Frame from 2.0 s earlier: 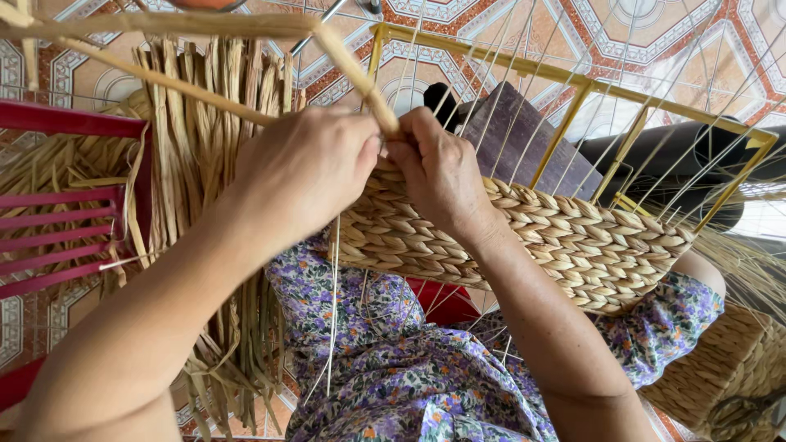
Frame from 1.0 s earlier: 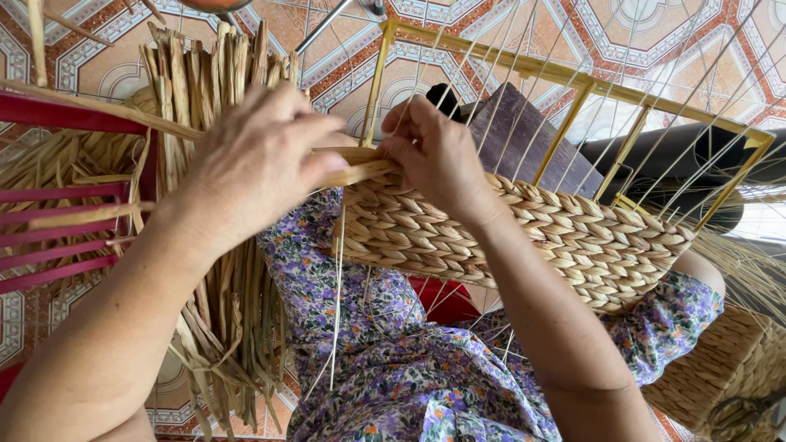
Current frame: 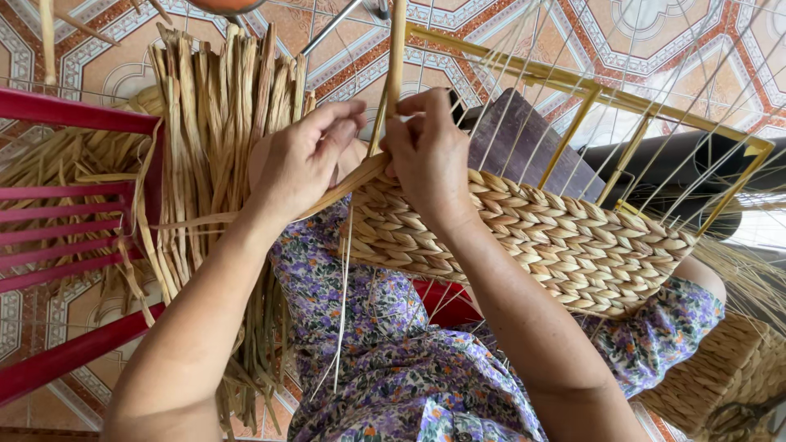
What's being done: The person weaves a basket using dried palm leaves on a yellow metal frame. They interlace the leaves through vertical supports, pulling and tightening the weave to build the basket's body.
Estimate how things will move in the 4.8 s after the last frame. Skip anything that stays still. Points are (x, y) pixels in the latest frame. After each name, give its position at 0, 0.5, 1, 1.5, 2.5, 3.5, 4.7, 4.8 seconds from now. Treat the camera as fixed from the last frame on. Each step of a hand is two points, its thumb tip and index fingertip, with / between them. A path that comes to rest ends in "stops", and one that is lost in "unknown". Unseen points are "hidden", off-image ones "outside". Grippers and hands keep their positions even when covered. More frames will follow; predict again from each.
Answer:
partly woven basket on yellow metal frame: (528, 203) (528, 205) (530, 201) (531, 205) (536, 211) (522, 217) (520, 199) (524, 197)
dried palm leaf strand: (289, 211) (230, 243) (279, 218) (170, 184) (331, 106) (261, 86) (242, 94) (236, 94)
dried palm leaf strand: (395, 61) (356, 78) (250, 94) (277, 54) (415, 101) (458, 214) (526, 190) (521, 188)
left hand: (351, 136)/(359, 127) (300, 125)/(318, 130) (214, 79)/(242, 77) (344, 148)/(333, 144) (384, 163)/(391, 153) (364, 148)/(372, 156) (372, 146)/(383, 147) (376, 144)/(387, 144)
right hand: (395, 121)/(405, 116) (397, 104)/(396, 91) (348, 156)/(364, 139) (333, 102)/(352, 101) (405, 136)/(419, 98) (533, 270)/(530, 264) (629, 220)/(642, 221) (640, 222)/(654, 219)

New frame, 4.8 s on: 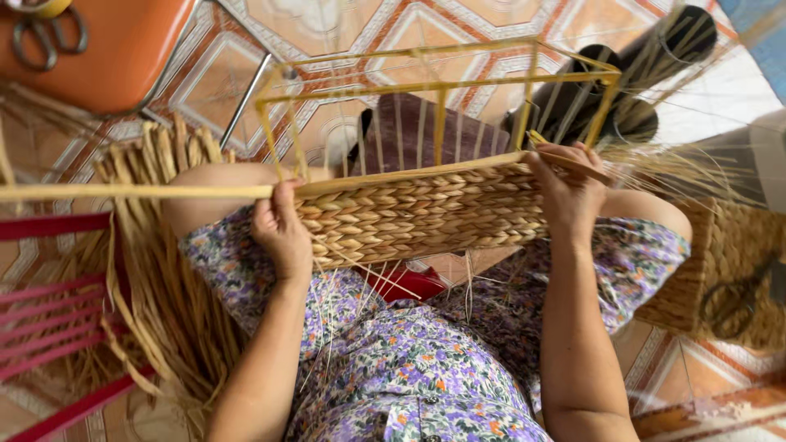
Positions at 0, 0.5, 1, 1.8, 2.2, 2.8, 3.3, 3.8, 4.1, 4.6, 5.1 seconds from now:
partly woven basket on yellow metal frame: (424, 178) (419, 175) (427, 166) (424, 164) (425, 163) (426, 162) (431, 160) (432, 162) (425, 156) (412, 158) (421, 161)
dried palm leaf strand: (141, 192) (122, 237) (387, 204) (306, 105) (446, 111) (450, 117) (343, 168) (454, 205) (366, 173) (442, 149) (500, 233)
dried palm leaf strand: (418, 172) (412, 165) (413, 138) (385, 249) (403, 254) (403, 252) (398, 240) (397, 249) (392, 237) (374, 74) (360, 152)
left hand: (282, 185)/(295, 181) (280, 176)/(283, 169) (292, 181)/(290, 167) (298, 163)/(295, 159) (303, 165)/(314, 157) (294, 168)/(308, 167) (317, 175)/(316, 164) (314, 171)/(317, 165) (297, 160)/(302, 152) (310, 162)/(302, 161) (319, 161)/(317, 165)
right hand: (532, 158)/(544, 151) (533, 156)/(545, 134) (456, 235)/(446, 223) (300, 164)/(299, 158) (364, 157)/(351, 140) (376, 169)/(339, 136) (363, 168)/(369, 161) (347, 176)/(363, 179) (390, 189)/(390, 177) (331, 176)/(324, 167) (354, 164)/(340, 164)

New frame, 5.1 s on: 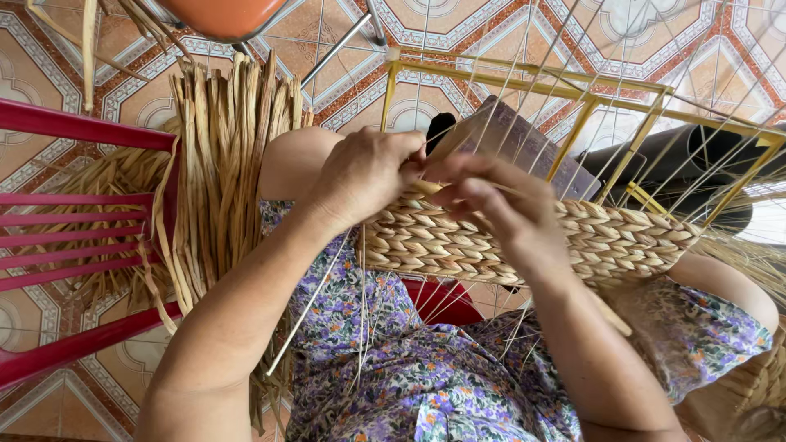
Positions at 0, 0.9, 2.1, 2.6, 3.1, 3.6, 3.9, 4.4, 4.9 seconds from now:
dried palm leaf strand: (596, 304) (473, 183) (626, 259) (460, 134) (496, 187) (505, 192) (511, 167) (515, 181) (519, 197)
dried palm leaf strand: (473, 166) (467, 207) (472, 173) (599, 264) (495, 205) (509, 181) (517, 206) (528, 245) (490, 221)
left hand: (420, 157)/(415, 160) (418, 165)/(406, 130) (441, 167)/(441, 163) (430, 154)/(431, 153) (439, 140)/(445, 142) (469, 173)/(461, 162) (449, 163)/(450, 152) (464, 172)/(474, 159) (458, 158)/(466, 136)
right hand: (469, 181)/(450, 173) (493, 200)/(504, 183) (498, 180)/(501, 179) (471, 156)/(466, 155) (521, 198)/(531, 193) (546, 196)/(545, 178) (464, 171)/(468, 135) (531, 207)/(552, 177) (531, 252)/(490, 239)

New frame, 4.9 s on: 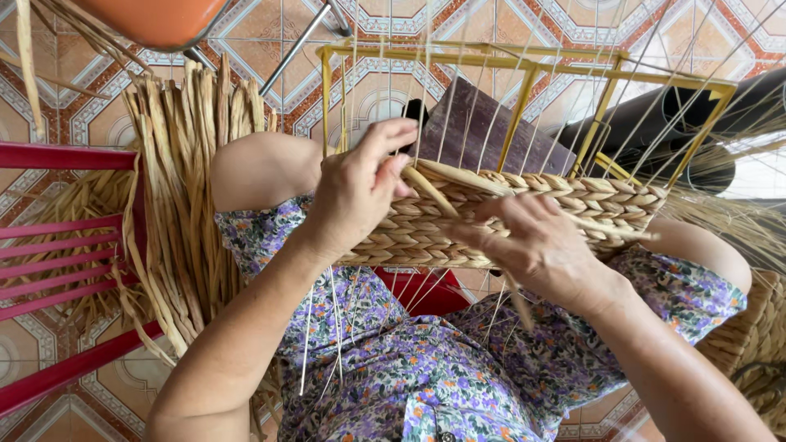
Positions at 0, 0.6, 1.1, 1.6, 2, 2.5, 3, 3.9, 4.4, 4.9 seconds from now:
dried palm leaf strand: (473, 180) (458, 130) (479, 176) (498, 183) (492, 73) (503, 181) (501, 189) (505, 183) (488, 121) (469, 52)
dried palm leaf strand: (448, 209) (475, 207) (496, 207) (495, 173) (507, 195) (521, 220) (506, 180) (529, 218) (526, 183) (503, 194)
left hand: (401, 150)/(405, 127) (422, 156)/(418, 154) (440, 144)/(445, 147) (465, 173)/(457, 160) (439, 152)/(436, 151) (461, 152)/(466, 156) (472, 187)/(478, 168) (475, 157)/(481, 157) (490, 189)/(490, 168) (477, 153)/(469, 151)
right hand: (493, 234)/(450, 226) (449, 157)/(445, 155) (506, 188)/(529, 186) (534, 187)/(527, 169) (480, 147)/(480, 149) (520, 193)/(539, 193) (534, 213)/(534, 219) (530, 183)/(552, 189) (559, 189)/(567, 182) (524, 151)/(513, 135)

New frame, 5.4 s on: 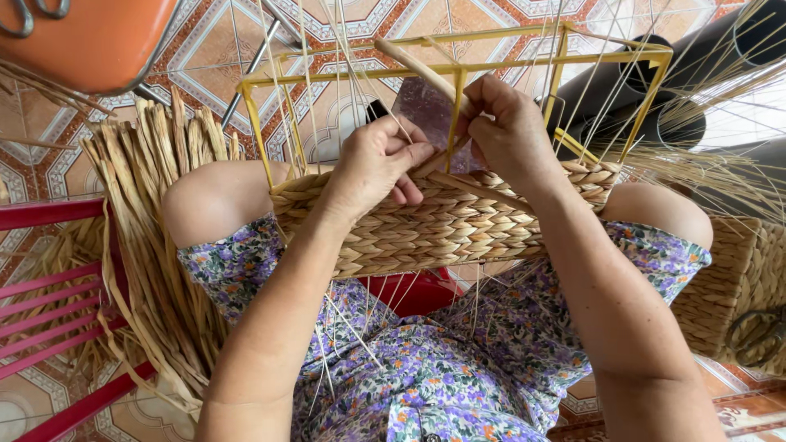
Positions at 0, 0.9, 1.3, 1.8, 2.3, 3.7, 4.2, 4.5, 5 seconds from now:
partly woven basket on yellow metal frame: (442, 178) (429, 174) (433, 169) (433, 165) (436, 165) (435, 179) (435, 179) (435, 179) (433, 170)
dried palm leaf strand: (424, 71) (561, 148) (520, 142) (498, 175) (529, 201) (519, 205) (519, 205) (519, 205) (524, 214)
dried palm leaf strand: (479, 193) (497, 186) (506, 179) (517, 169) (529, 159) hidden hidden hidden hidden
long dried palm leaf strand: hidden hidden hidden hidden hidden (90, 197) (564, 223) (669, 242) (672, 215)
left hand: (426, 149)/(425, 149) (391, 146)/(386, 127) (447, 152)/(457, 150) (460, 136)/(463, 135) (468, 145)/(466, 139) (97, 232)/(103, 230) (454, 274)/(450, 246) (530, 269)/(529, 259) (457, 181)/(455, 162)
right hand: (481, 127)/(465, 115) (581, 164)/(560, 152) (516, 152)/(502, 134) (500, 158)/(496, 145) (556, 156)/(564, 144) (604, 136)/(597, 134) (712, 213)/(685, 174) (770, 258)/(739, 224) (633, 239)/(623, 216)

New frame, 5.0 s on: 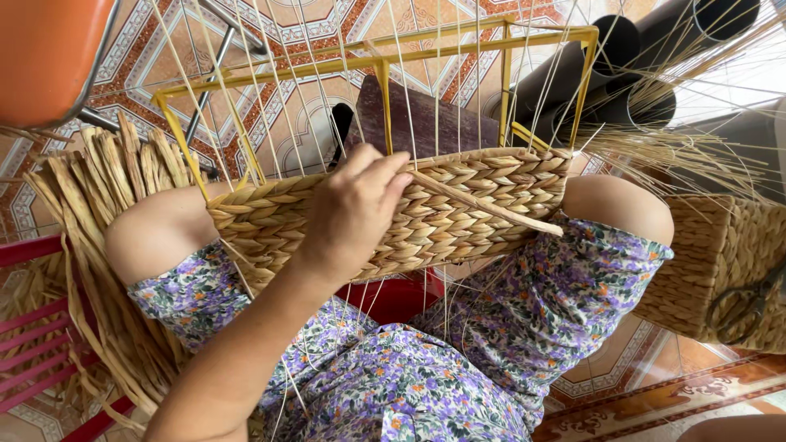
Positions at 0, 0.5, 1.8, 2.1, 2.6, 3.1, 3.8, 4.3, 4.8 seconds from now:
dried palm leaf strand: (485, 205) (454, 192) (457, 77) (478, 157) (474, 148) (477, 165) (480, 188) (489, 207) (487, 180)
long dried palm leaf strand: (619, 195) (623, 170) (628, 184) (682, 196) (658, 195) (666, 151) (603, 120) (643, 176) (643, 173)
left hand: (411, 178)/(406, 159) (413, 178)/(407, 168) (421, 152)/(420, 153) (442, 159)/(453, 158) (426, 156)/(421, 129) (463, 179)/(468, 168) (447, 154)/(445, 148) (461, 156)/(466, 156) (460, 166)/(470, 132)
right hand: (579, 222)/(569, 200) (442, 157)/(448, 149) (461, 134)/(459, 136) (505, 157)/(519, 132) (491, 196)/(512, 156) (497, 154)/(492, 143) (534, 140)/(523, 151) (487, 169)/(502, 147) (514, 194)/(514, 178)

